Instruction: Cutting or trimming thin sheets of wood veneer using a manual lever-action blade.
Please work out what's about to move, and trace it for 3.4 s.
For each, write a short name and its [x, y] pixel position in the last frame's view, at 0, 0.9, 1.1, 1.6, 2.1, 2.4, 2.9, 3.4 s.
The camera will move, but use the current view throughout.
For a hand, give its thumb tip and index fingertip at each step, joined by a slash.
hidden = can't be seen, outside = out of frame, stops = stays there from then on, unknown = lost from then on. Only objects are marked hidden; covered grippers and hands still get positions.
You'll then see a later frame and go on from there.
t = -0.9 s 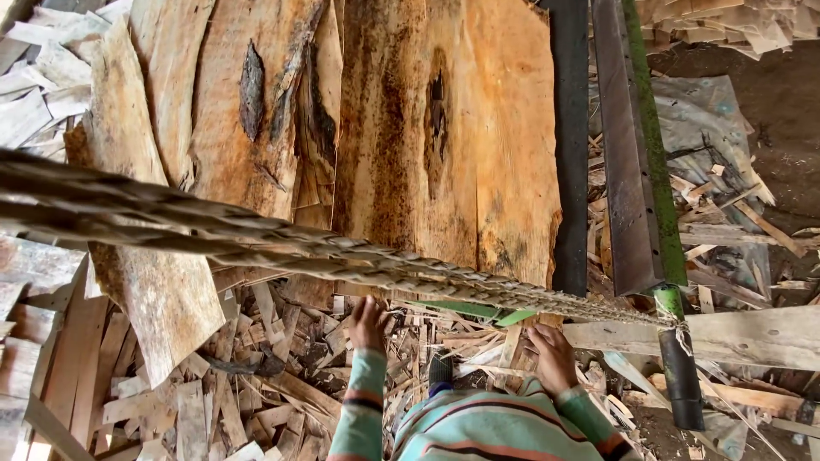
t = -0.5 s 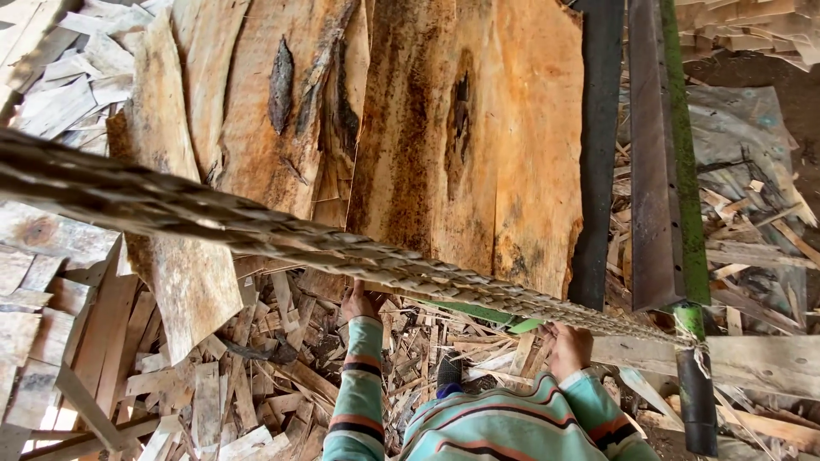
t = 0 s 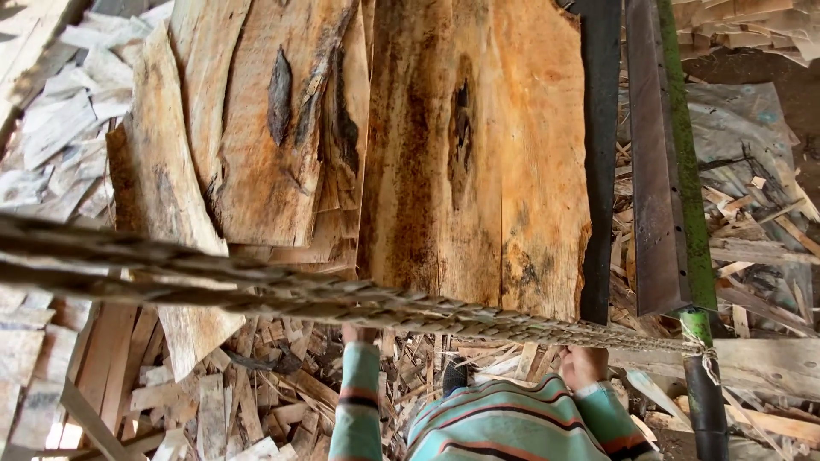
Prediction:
orange-brown veneer sheet with a dark knot slit: [474, 164] [474, 164] [474, 164] [474, 164] [469, 142] [475, 154] [508, 168] [481, 182]
green lever blade with black handle: [669, 190] [669, 190] [669, 190] [669, 190] [669, 190] [669, 190] [669, 190] [633, 177]
left hand: [372, 287]/[367, 285] [385, 302]/[385, 297] [389, 299]/[390, 294] [378, 297]/[380, 290] [419, 298]/[431, 298] [424, 290]/[430, 284] [474, 320]/[481, 321] [512, 331]/[510, 322]
right hand: [575, 333]/[575, 324] [559, 336]/[553, 335] [565, 342]/[560, 338] [571, 339]/[561, 335] [568, 308]/[570, 302] [578, 317]/[576, 317] [598, 342]/[592, 340] [685, 372]/[669, 351]

